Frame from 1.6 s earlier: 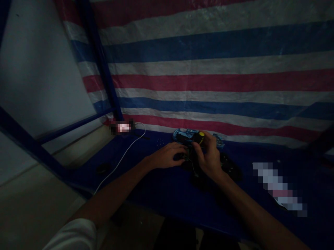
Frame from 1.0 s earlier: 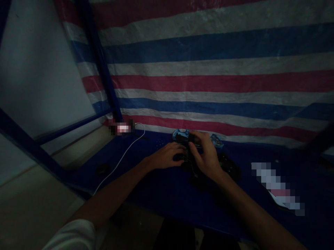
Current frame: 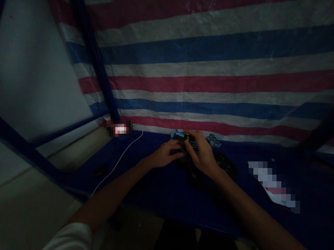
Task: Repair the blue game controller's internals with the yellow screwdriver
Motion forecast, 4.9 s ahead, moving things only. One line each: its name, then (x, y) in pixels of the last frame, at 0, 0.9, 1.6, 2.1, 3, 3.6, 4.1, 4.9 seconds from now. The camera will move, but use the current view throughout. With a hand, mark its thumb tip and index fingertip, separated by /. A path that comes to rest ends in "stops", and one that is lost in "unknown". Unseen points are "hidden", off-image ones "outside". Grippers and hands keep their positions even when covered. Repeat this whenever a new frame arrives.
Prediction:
black and yellow screwdriver: (186, 142) (186, 142) (185, 140) (189, 140) (189, 140) (195, 141) (197, 140) (211, 136)
left hand: (184, 157)/(188, 152) (190, 156)/(182, 155) (187, 155)/(184, 154) (186, 153)/(186, 149) (187, 155)/(187, 154) (182, 160)/(180, 159) (185, 160)/(185, 159) (162, 151)/(162, 152)
right hand: (187, 143)/(183, 132) (187, 142)/(183, 132) (183, 143)/(183, 132) (188, 140)/(188, 129) (188, 141)/(190, 125) (191, 141)/(194, 127) (192, 139)/(196, 128) (205, 135)/(214, 124)

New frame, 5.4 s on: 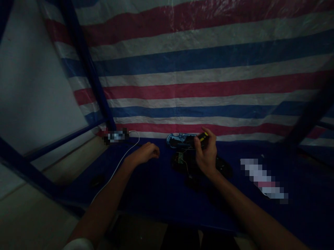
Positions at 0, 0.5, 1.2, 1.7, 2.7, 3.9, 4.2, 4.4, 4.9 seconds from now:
black and yellow screwdriver: (201, 139) (201, 139) (203, 138) (204, 139) (189, 136) (181, 139) (178, 139) stops
left hand: (157, 156)/(159, 158) (157, 158)/(158, 160) (163, 147)/(162, 148) (179, 163)/(184, 153) (175, 151)/(177, 148) (177, 157)/(177, 156) (177, 157)/(177, 155) (177, 157)/(176, 156) (177, 154)/(178, 154)
right hand: (196, 138)/(202, 128) (196, 138)/(202, 128) (198, 138)/(204, 128) (199, 138)/(205, 125) (185, 136)/(190, 123) (177, 140)/(179, 130) (174, 136)/(176, 133) (173, 131)/(178, 132) (178, 133)/(175, 132)

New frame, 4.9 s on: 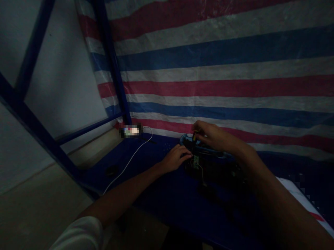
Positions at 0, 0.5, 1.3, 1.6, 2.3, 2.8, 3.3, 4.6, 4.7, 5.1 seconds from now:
right hand: (196, 135)/(193, 132) (190, 135)/(188, 137) (190, 133)/(193, 137) (189, 133)/(193, 137) (190, 133)/(193, 138) (191, 139)/(189, 137) (187, 135)/(193, 139) (192, 137)/(188, 137) (189, 136)/(188, 134) (188, 136)/(188, 135)

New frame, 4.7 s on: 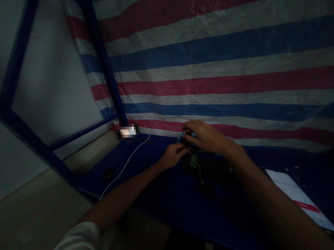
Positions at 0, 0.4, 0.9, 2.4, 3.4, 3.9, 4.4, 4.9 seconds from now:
black and yellow screwdriver: (186, 138) (186, 137) (186, 137) (182, 139) (189, 139) (192, 139) (193, 140) (199, 137)
left hand: (189, 149)/(191, 152) (189, 150)/(187, 150) (189, 150)/(188, 151) (191, 150)/(184, 149) (191, 150)/(188, 151) (189, 156)/(187, 153) (187, 158)/(187, 157) (189, 156)/(187, 156)
right hand: (185, 135)/(183, 133) (184, 135)/(184, 134) (181, 134)/(185, 130) (181, 137)/(187, 134) (187, 140)/(188, 132) (191, 139)/(192, 132) (193, 140)/(192, 131) (197, 138)/(199, 129)

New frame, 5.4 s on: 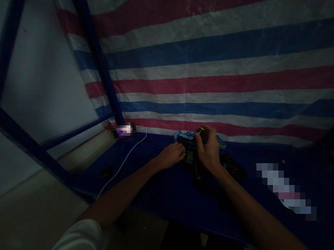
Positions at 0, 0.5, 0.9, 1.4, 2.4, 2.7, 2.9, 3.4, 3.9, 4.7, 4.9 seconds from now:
black and yellow screwdriver: (199, 134) (202, 134) (207, 133) (208, 133) (207, 134) (206, 135) (203, 136) (196, 138) (192, 140) (188, 140) (188, 140)
left hand: (185, 154)/(183, 155) (185, 154)/(183, 156) (186, 153)/(183, 156) (180, 148)/(180, 148) (156, 158)/(159, 159) (156, 159)/(159, 160) (155, 159)/(158, 159) (169, 153)/(170, 154) (182, 158)/(184, 158) (184, 153)/(186, 153) (184, 152)/(186, 154)
right hand: (197, 134)/(201, 127) (200, 133)/(204, 127) (203, 131)/(208, 127) (203, 131)/(209, 128) (203, 132)/(208, 128) (202, 133)/(207, 128) (200, 134)/(204, 129) (192, 138)/(195, 131) (189, 141)/(190, 133) (188, 141)/(185, 132) (188, 141)/(185, 133)

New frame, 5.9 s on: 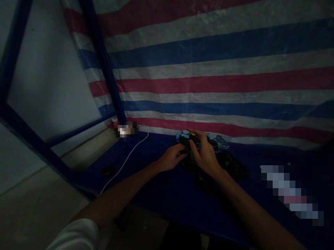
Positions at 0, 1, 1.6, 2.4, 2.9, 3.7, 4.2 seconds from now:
left hand: (188, 155)/(189, 154) (187, 156)/(188, 155) (188, 156)/(189, 154) (186, 158)/(186, 157) (185, 159)/(185, 158) stops

